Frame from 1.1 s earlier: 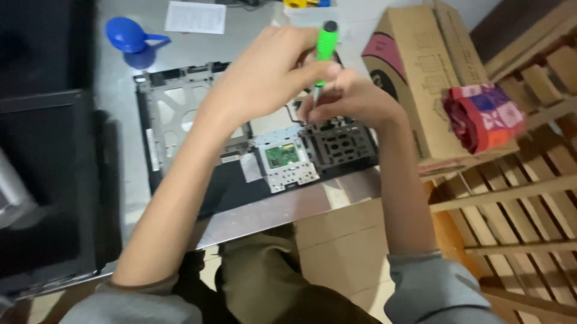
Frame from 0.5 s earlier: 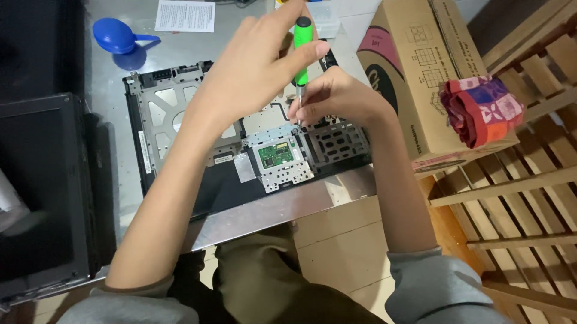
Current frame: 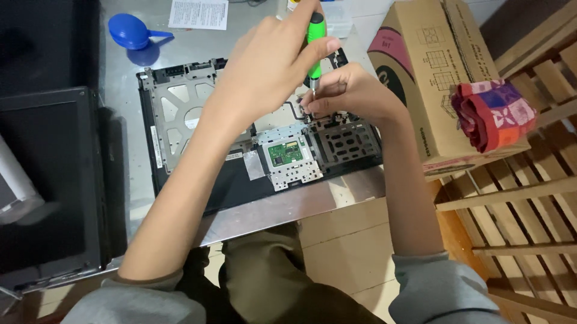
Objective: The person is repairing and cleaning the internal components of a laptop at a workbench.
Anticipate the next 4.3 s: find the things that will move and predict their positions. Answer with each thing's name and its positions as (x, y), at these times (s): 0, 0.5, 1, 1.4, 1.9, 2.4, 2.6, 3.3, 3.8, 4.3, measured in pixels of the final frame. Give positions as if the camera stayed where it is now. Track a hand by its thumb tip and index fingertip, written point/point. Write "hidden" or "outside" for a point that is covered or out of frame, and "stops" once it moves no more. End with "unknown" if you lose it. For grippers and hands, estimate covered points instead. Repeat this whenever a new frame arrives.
green-handled screwdriver: (315, 68) (317, 66) (311, 65) (311, 64) (311, 67) (314, 70) (314, 71) (223, 1) (199, 47) (199, 47)
blue rubber air blower: (131, 32) (131, 32) (131, 32) (131, 32) (131, 32) (131, 32) (131, 32) (131, 32) (131, 32) (171, 20)
left hand: (331, 40)/(317, 22) (331, 34)/(318, 11) (324, 34)/outside (325, 32)/(310, 5) (327, 35)/(313, 17) (330, 42)/(323, 9) (331, 46)/(331, 31) (196, 13)/outside (144, 4)/outside (159, 24)/outside
right hand: (309, 111)/(306, 107) (311, 115)/(310, 106) (308, 105)/(310, 98) (310, 106)/(318, 97) (307, 105)/(308, 98) (307, 106)/(312, 102) (313, 105)/(306, 102) (342, 47)/(330, 56) (357, 35)/(346, 43) (360, 38)/(347, 45)

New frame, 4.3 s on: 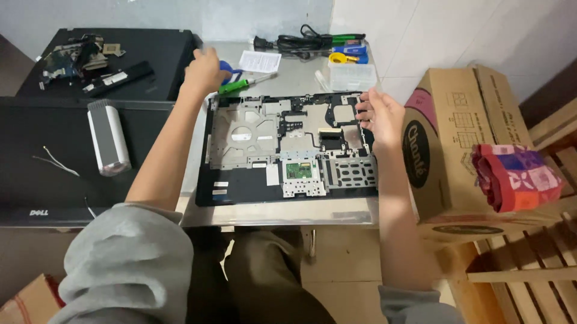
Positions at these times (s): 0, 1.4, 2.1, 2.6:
blue rubber air blower: (224, 71) (260, 133) (256, 137) (265, 138)
left hand: (227, 75)/(212, 55) (289, 142)/(276, 130) (289, 139)/(274, 130) (294, 136)/(282, 132)

